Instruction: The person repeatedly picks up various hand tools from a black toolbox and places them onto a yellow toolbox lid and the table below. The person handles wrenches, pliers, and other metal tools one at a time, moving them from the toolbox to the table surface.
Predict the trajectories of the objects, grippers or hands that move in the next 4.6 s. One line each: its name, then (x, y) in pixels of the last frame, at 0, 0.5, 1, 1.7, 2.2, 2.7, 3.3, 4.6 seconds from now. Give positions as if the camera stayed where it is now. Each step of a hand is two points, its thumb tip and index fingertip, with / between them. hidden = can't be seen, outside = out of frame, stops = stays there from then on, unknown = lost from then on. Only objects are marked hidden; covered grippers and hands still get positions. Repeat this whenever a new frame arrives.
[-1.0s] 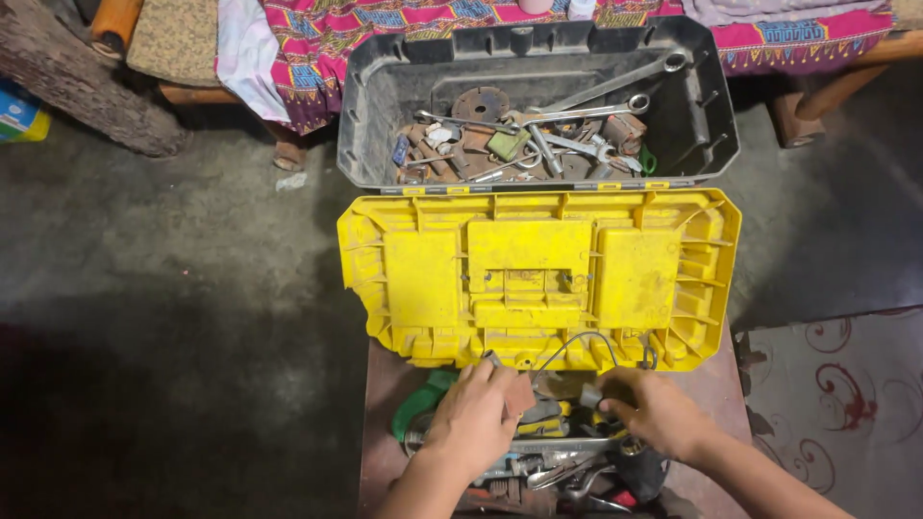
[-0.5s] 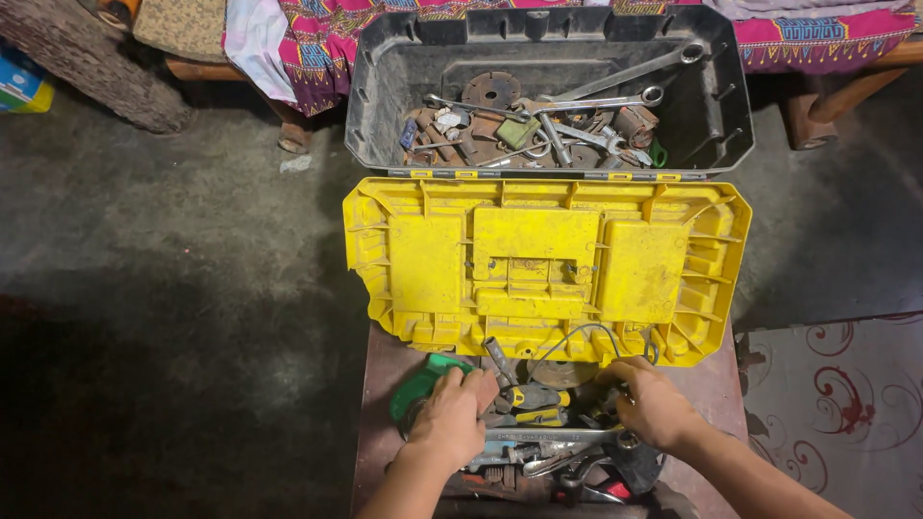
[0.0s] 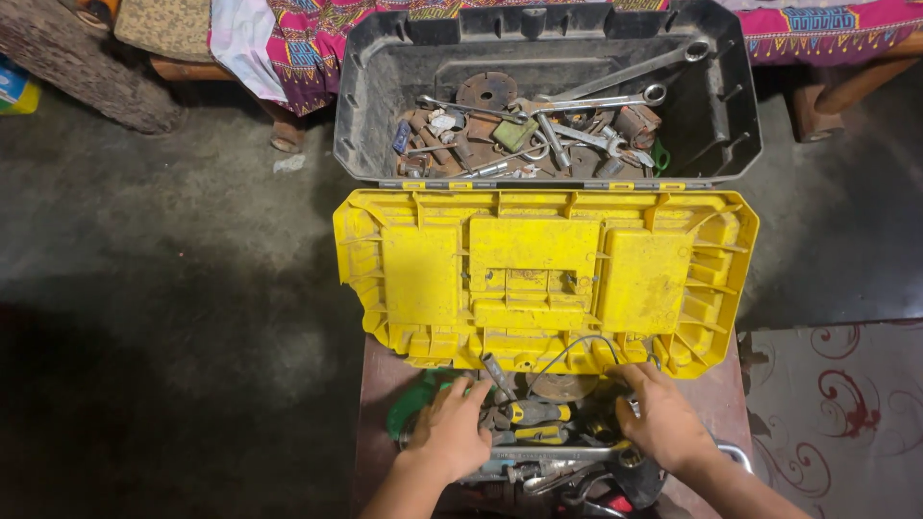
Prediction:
silver open-end wrench: (584, 137) (584, 137) (584, 137) (584, 137) (571, 156) (554, 154) (551, 141) (525, 396)
left hand: (483, 431)/(485, 379) (504, 225)/(509, 207) (520, 208)/(520, 190) (512, 203)/(513, 186) (511, 202)/(515, 179) (516, 211)/(513, 178) (515, 209)/(514, 179) (548, 474)/(546, 415)
right hand: (619, 404)/(610, 371) (622, 195)/(617, 183) (574, 167)/(598, 182) (600, 204)/(602, 182) (592, 208)/(597, 190) (558, 186)/(569, 185) (557, 193)/(555, 193) (585, 463)/(559, 427)

